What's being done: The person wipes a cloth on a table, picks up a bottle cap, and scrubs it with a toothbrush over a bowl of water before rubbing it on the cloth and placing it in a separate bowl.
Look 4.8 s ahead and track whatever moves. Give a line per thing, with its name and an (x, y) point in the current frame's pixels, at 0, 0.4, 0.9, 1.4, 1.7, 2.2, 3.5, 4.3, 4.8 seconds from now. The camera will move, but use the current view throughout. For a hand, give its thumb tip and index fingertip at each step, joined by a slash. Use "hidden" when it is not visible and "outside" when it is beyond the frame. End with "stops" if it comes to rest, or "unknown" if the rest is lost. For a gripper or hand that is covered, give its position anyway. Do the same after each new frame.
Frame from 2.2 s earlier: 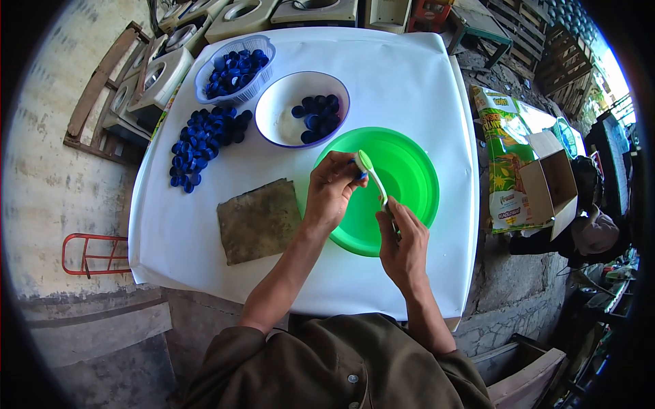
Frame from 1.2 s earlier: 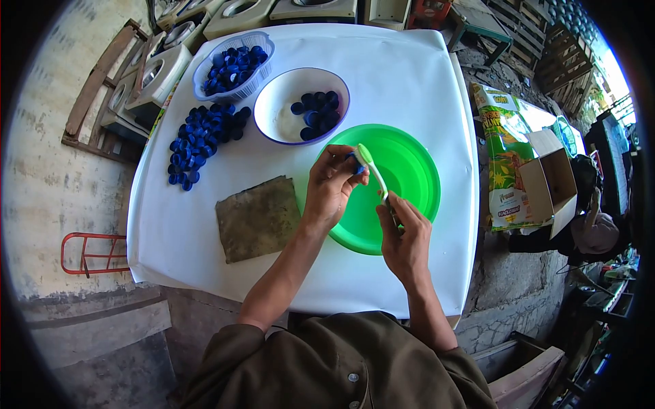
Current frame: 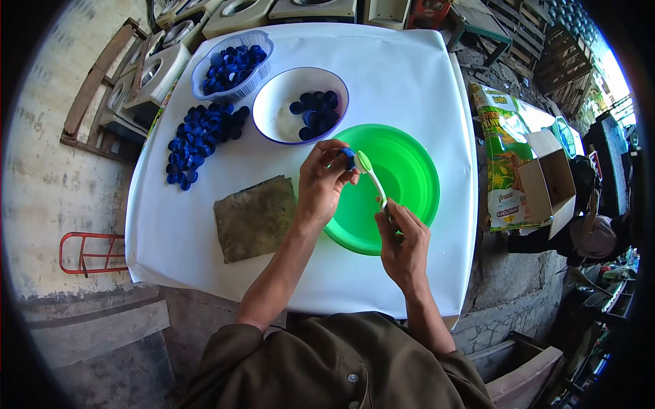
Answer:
green and white toothbrush: (382, 192) (384, 187) (380, 192) (380, 189) (383, 189) (384, 198) (381, 182) (406, 179) (401, 188)
blue bottle cap: (347, 158) (353, 161) (347, 160) (354, 168) (354, 168) (350, 171) hidden (363, 160) (369, 156)
left hand: (345, 157)/(345, 144) (351, 163)/(354, 145) (346, 163)/(350, 145) (353, 168)/(349, 153) (350, 173)/(349, 146) (348, 169)/(331, 146) (359, 190)/(363, 190) (358, 147)/(373, 151) (362, 152)/(369, 144)
right hand: (378, 216)/(383, 202) (381, 212)/(385, 199) (377, 215)/(383, 202) (377, 212)/(382, 199) (379, 214)/(383, 199) (382, 220)/(387, 207) (386, 194)/(390, 195) (408, 202)/(411, 191) (401, 210)/(405, 197)

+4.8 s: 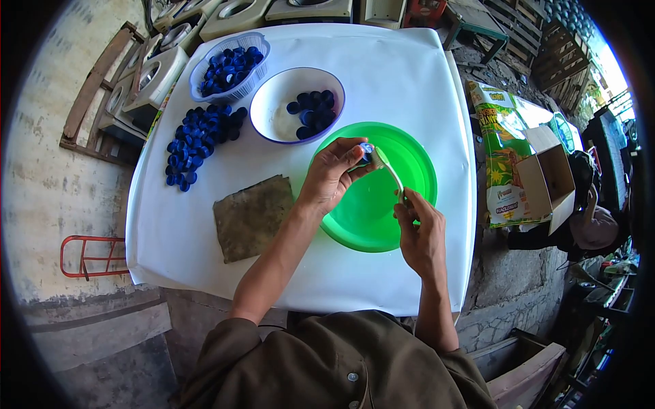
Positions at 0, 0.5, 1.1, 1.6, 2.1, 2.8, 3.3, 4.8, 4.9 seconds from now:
green and white toothbrush: (398, 184) (395, 183) (414, 183) (412, 179) (404, 178) (391, 181) stops
blue bottle cap: (365, 153) (372, 167) (367, 187) (359, 196) (238, 210) (248, 219) (248, 218) (253, 221) (244, 219)
left hand: (358, 149)/(365, 141) (369, 159)/(368, 148) (373, 193)/(372, 170) (367, 205)/(374, 201) (243, 214)/(239, 207) (253, 224)/(245, 211) (253, 217)/(242, 212) (254, 221)/(248, 211) (240, 216)/(235, 207)
right hand: (398, 206)/(402, 193) (394, 207)/(397, 194) (416, 204)/(421, 193) (413, 201)/(417, 189) (406, 197)/(406, 187) (394, 200)/(397, 188) stops

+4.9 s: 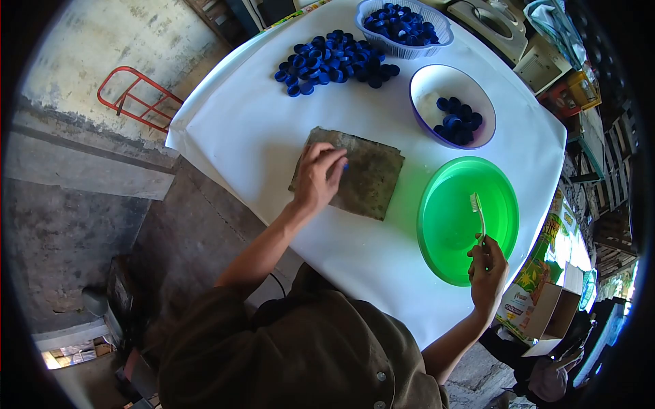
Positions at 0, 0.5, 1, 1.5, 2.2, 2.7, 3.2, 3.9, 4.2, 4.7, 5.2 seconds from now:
blue bottle cap: (344, 165) (336, 155) (337, 159) (329, 170) (362, 182) (346, 159) (336, 163) (346, 165) (376, 146) (475, 116) hidden
left hand: (340, 159)/(344, 149) (341, 159)/(340, 148) (349, 155)/(347, 151) (336, 174)/(332, 165) (365, 185)/(370, 174) (346, 164)/(352, 146) (338, 168)/(341, 153) (349, 169)/(350, 153) (377, 153)/(379, 140) (474, 121)/(472, 107) (347, 63)/(342, 62)

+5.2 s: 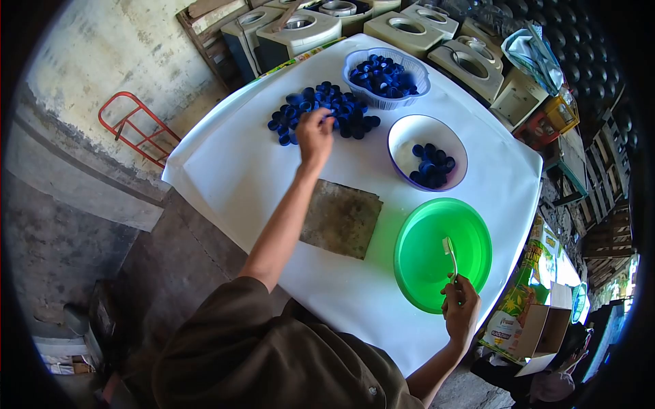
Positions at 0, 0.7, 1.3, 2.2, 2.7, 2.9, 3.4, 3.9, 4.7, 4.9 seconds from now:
green and white toothbrush: (455, 268) (458, 268) (461, 268) (471, 268) (453, 257) (447, 255) (449, 251) (462, 246) (467, 257) (464, 257)
blue bottle cap: hidden (297, 106) (359, 128) (446, 253) (431, 253) (430, 255) (462, 232) (461, 227) (456, 224) (456, 223)
left hand: (333, 117)/(328, 116) (307, 109)/(298, 104) (365, 138)/(364, 121) (439, 261)/(448, 243) (423, 249)/(433, 245) (423, 252)/(436, 246) (455, 240)/(464, 222) (459, 234)/(467, 220) (459, 216)/(461, 223) (459, 215)/(461, 223)

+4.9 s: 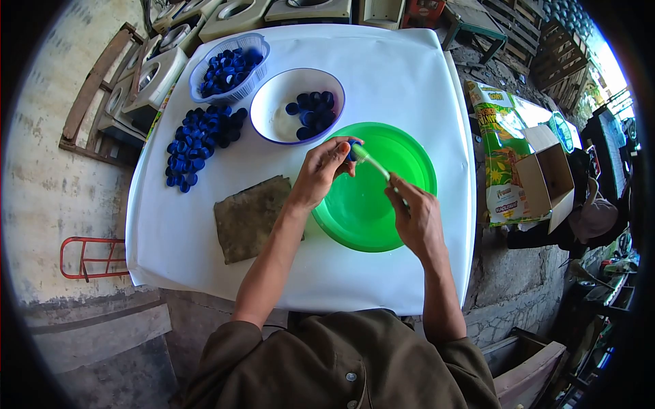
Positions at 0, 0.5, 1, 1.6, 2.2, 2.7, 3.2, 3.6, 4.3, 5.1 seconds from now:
green and white toothbrush: (386, 175) (385, 177) (386, 179) (395, 175) (395, 176) (393, 179) (399, 187) (407, 184) (390, 186) (394, 196)
left hand: (346, 142)/(360, 145) (349, 147)/(361, 141) (351, 150)/(362, 141) (354, 156)/(363, 142) (355, 162)/(364, 143) (354, 162)/(361, 143) (348, 158)/(351, 134) (349, 157)/(354, 133) (356, 168)/(362, 145) (346, 150)/(355, 139)
right hand: (388, 194)/(389, 178) (389, 193)/(395, 194) (391, 193)/(396, 193) (396, 194)/(400, 193) (396, 196)/(401, 194) (396, 198)/(400, 197) (405, 199)/(407, 194) (415, 202)/(416, 191) (395, 205)/(394, 195) (404, 215)/(403, 203)

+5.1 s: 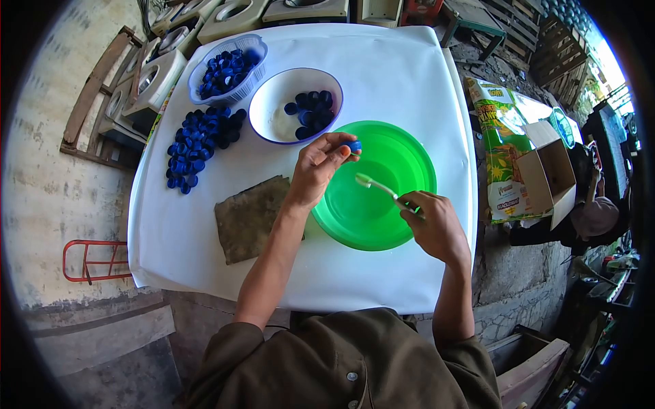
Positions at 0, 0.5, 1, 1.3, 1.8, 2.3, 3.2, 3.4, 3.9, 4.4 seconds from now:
green and white toothbrush: (393, 194) (389, 172) (387, 173) (382, 174) (386, 172) (379, 180) stops
left hand: (344, 149)/(353, 137) (348, 149)/(360, 138) (348, 148)/(355, 132) (342, 147)/(342, 133) (347, 149)/(351, 133) (343, 149)/(341, 131) (348, 149)/(349, 134) (350, 152)/(349, 140) (346, 152)/(344, 136) (341, 150)/(340, 130)
right hand: (404, 213)/(403, 201) (387, 197)/(392, 183) (385, 196)/(389, 183) (379, 196)/(383, 185) (380, 197)/(384, 187) (376, 202)/(380, 188) stops

